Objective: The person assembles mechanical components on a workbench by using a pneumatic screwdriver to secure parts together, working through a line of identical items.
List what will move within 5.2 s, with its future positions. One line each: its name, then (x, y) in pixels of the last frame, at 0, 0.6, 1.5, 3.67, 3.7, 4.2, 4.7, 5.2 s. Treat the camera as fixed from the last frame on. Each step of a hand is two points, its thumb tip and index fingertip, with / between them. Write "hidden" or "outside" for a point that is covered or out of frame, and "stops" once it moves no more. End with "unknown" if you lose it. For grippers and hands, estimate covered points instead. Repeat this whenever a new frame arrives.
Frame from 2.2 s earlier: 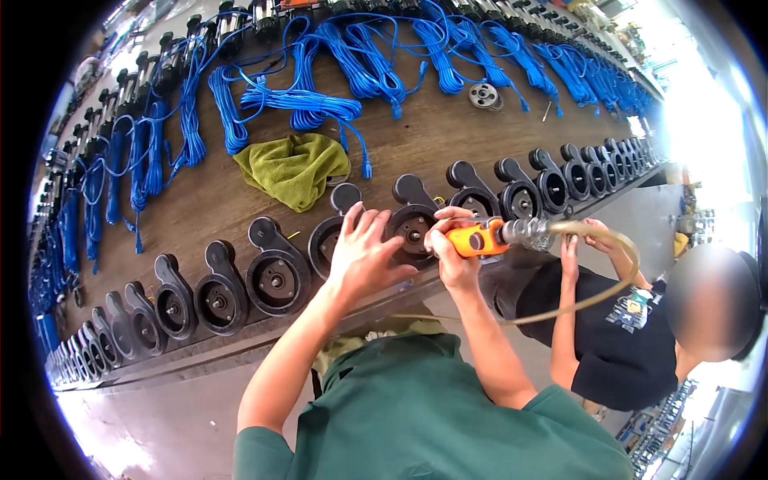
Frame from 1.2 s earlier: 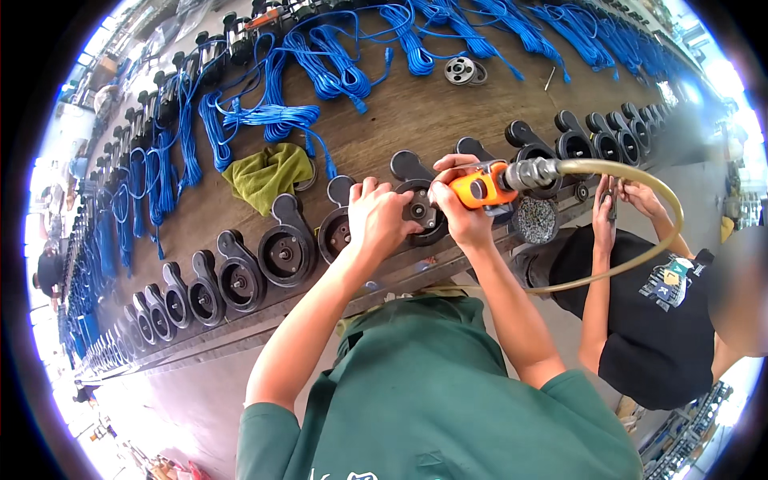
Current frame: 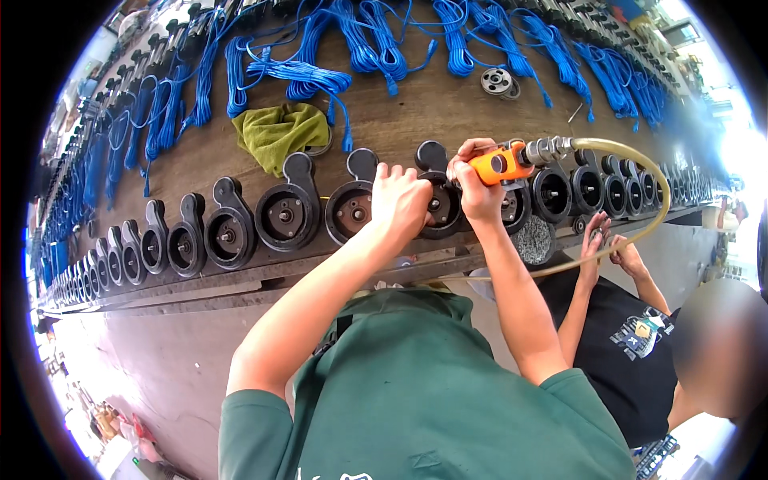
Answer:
orange pneumatic screwdriver: (499, 166) (485, 158) (517, 207) (502, 158) (501, 156) (500, 169) (492, 167) (475, 179)
left hand: (426, 217)/(420, 200) (424, 213)/(420, 197) (426, 216)/(419, 198) (446, 214)/(445, 219) (447, 215)/(444, 219) (445, 217)/(437, 209) (444, 213)/(442, 220) (446, 215)/(437, 212)
right hand: (455, 161)/(462, 148) (444, 162)/(457, 144) (476, 201)/(479, 183) (461, 158)/(464, 139) (461, 156)/(464, 137) (458, 173)/(459, 158) (447, 171)/(447, 149) (433, 184)/(430, 162)

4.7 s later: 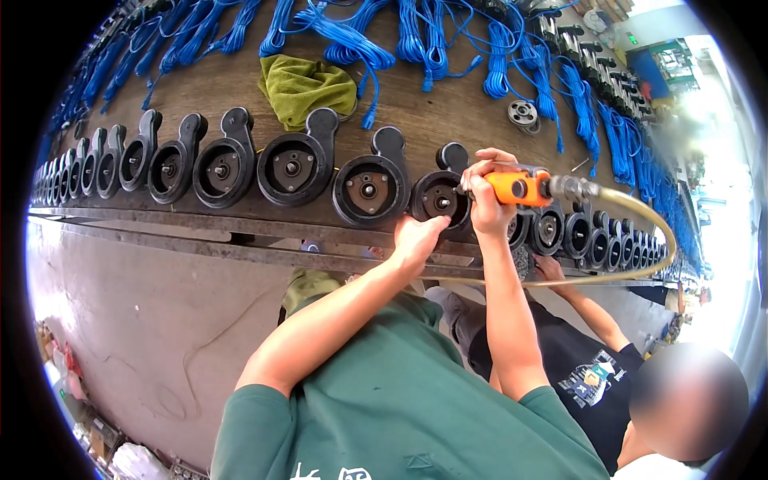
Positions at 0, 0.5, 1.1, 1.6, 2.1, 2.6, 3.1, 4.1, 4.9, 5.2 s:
orange pneumatic screwdriver: (516, 187) (499, 193) (488, 190) (484, 188) (573, 276) (581, 266) (578, 254) (572, 224) (568, 224) (565, 225)
left hand: (445, 218)/(439, 224) (447, 220)/(436, 215) (449, 219)/(430, 219) (450, 218)/(436, 225) (466, 272)/(462, 264) (485, 233)/(492, 207) (484, 235)/(502, 207) (493, 242)/(484, 221) stops
right hand: (474, 177)/(480, 157) (457, 185)/(461, 163) (444, 185)/(451, 169) (439, 181)/(449, 166) (548, 241)/(559, 227) (562, 241)/(571, 232) (561, 231)/(566, 222) (548, 207)/(555, 196) (542, 208)/(551, 197) (540, 211)/(549, 200)

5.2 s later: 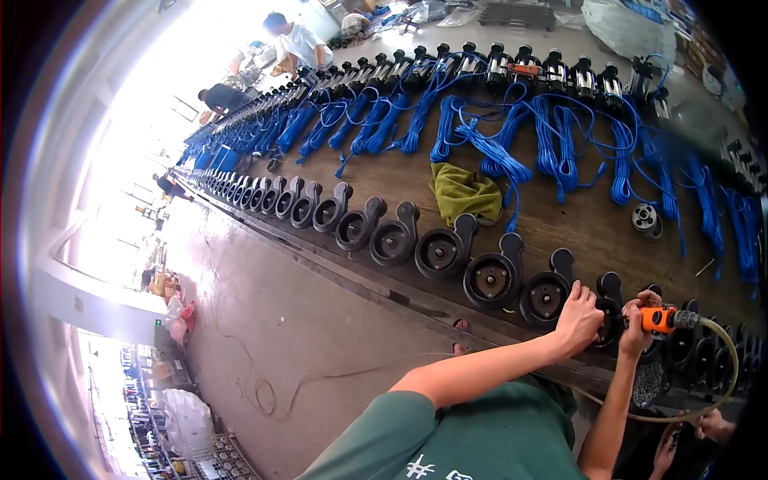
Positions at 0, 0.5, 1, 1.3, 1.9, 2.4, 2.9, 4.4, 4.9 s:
orange pneumatic screwdriver: (655, 319) (661, 319) (655, 310) (653, 306) (656, 312) (654, 308) (647, 298) (651, 346) (655, 337)
right hand: (633, 306)/(642, 294) (639, 301)/(648, 291) (632, 295)/(639, 287) (628, 292)/(638, 283) (633, 296)/(641, 287) (629, 294)/(637, 286) (621, 289)/(632, 281) (627, 331)/(635, 318) (631, 325)/(638, 312)

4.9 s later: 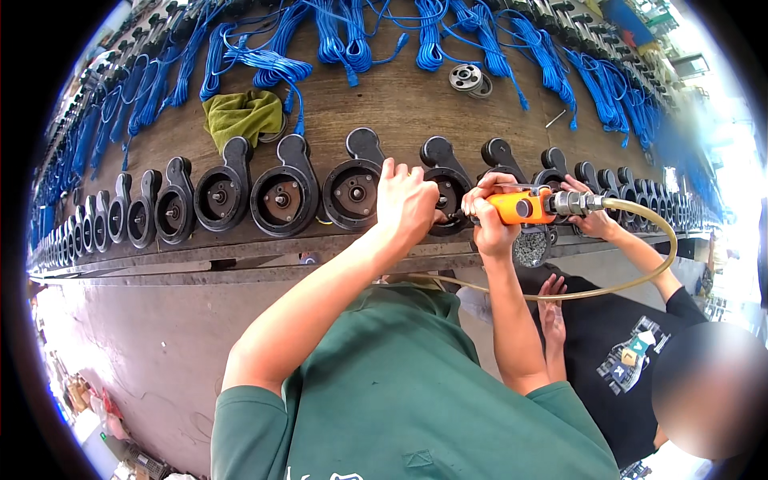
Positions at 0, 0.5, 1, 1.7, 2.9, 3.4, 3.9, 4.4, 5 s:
orange pneumatic screwdriver: (518, 208) (511, 213) (495, 190) (481, 193) (468, 195) (526, 219) (515, 226) (511, 228) (534, 206)
left hand: (438, 215)/(424, 197) (437, 209)/(431, 186) (429, 216)/(418, 211) (427, 216)/(407, 201) (430, 213)/(412, 204) (426, 216)/(420, 212) (427, 217)/(423, 213) (429, 218)/(419, 209) (442, 218)/(423, 207)
right hand: (478, 200)/(483, 184) (470, 204)/(475, 189) (452, 184)/(453, 163) (435, 189)/(439, 170) (422, 193)/(426, 177) (485, 209)/(491, 185) (472, 216)/(480, 195) (466, 219)/(475, 205) (483, 193)/(488, 172)

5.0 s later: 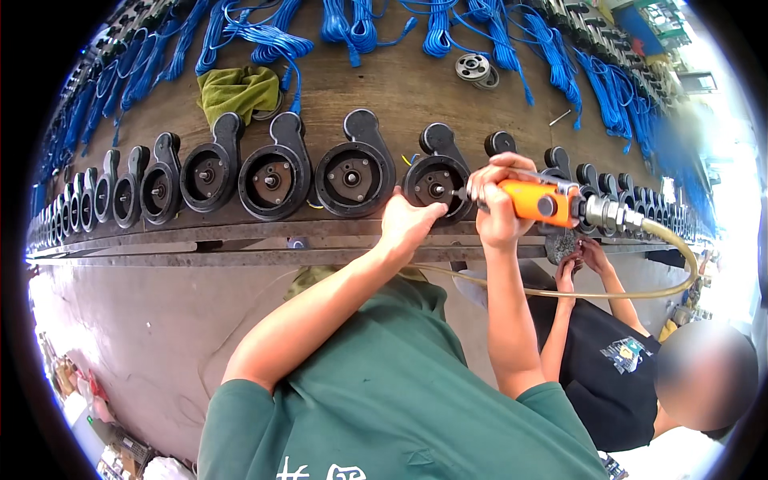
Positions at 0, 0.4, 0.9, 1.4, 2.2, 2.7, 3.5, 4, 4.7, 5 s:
orange pneumatic screwdriver: (536, 200) (523, 169) (507, 156) (596, 250) (573, 202) (571, 196) (568, 174) (580, 202) (577, 214) (566, 213)
left hand: (437, 207)/(418, 195) (442, 208)/(418, 191) (443, 206)/(424, 191) (490, 207)/(494, 187) (490, 209)/(488, 178) (485, 207)/(478, 184) (487, 205)/(478, 187) (489, 204)/(481, 188) (489, 191)/(486, 190) (489, 193)/(486, 184)
right hand: (485, 183)/(491, 162) (480, 157)/(485, 138) (464, 154)/(470, 131) (573, 216)/(578, 208) (543, 184)/(551, 172) (542, 179)/(549, 168) (535, 159)/(547, 150) (549, 188)/(556, 175) (544, 200)/(552, 187) (535, 199)/(543, 187)

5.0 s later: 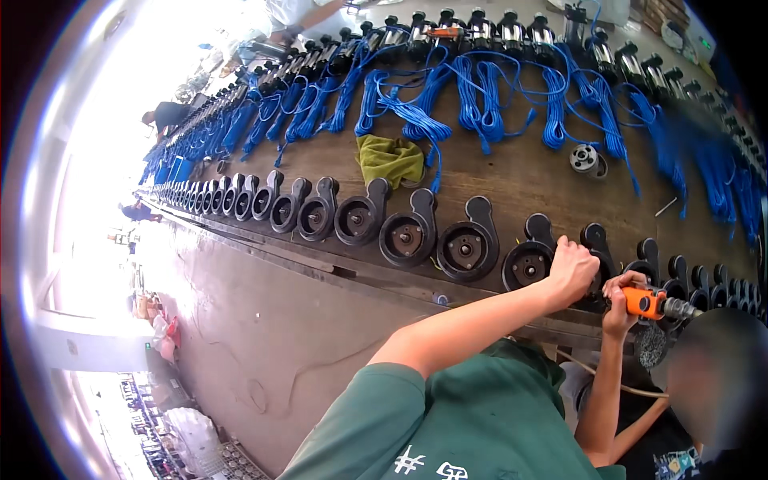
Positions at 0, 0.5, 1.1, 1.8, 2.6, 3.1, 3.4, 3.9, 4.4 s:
orange pneumatic screwdriver: (642, 302) (647, 297) (646, 300) (637, 305) (637, 276) (627, 269) (617, 273) (635, 274) (651, 302)
left hand: (582, 281)/(581, 271) (579, 287)/(575, 272) (581, 289)/(576, 270) (581, 288)/(578, 271) (583, 297)/(573, 291) (583, 287)/(572, 288) (588, 290)/(579, 290) stops
right hand: (616, 287)/(624, 276) (622, 282)/(631, 267) (620, 285)/(629, 272) (611, 288)/(619, 274) (609, 263)/(615, 246) (595, 259)/(602, 246) (586, 265)/(592, 252) (602, 266)/(608, 245) (624, 287)/(632, 271)

